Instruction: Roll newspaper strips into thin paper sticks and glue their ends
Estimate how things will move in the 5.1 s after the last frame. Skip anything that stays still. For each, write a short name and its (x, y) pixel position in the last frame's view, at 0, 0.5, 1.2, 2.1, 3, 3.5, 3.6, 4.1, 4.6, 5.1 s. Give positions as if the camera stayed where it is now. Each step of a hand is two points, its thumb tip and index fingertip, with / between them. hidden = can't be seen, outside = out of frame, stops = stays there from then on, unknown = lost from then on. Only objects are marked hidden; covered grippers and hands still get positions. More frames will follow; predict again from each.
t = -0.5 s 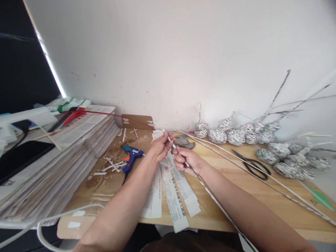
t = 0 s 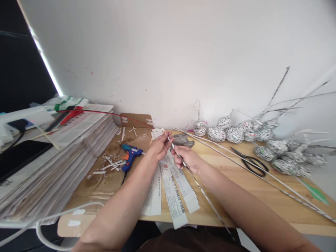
thin rolled newspaper stick: (200, 188) (201, 188) (209, 191) (201, 184) (207, 188) stops
left hand: (167, 132)/(170, 133) (166, 131)/(170, 132) (163, 131)/(167, 133) (165, 131)/(168, 133) (160, 130)/(165, 131) (160, 131)/(165, 131) (160, 131)/(165, 131) (160, 131)/(165, 132) (161, 130)/(165, 132) (164, 131)/(168, 131)
right hand: (174, 145)/(173, 154) (175, 146)/(174, 154) (191, 169)/(188, 177) (171, 147)/(170, 153) (197, 173)/(195, 184) (199, 176)/(195, 186) (196, 178)/(194, 186) (187, 167)/(185, 175) (182, 162)/(181, 169) (187, 163)/(185, 170)

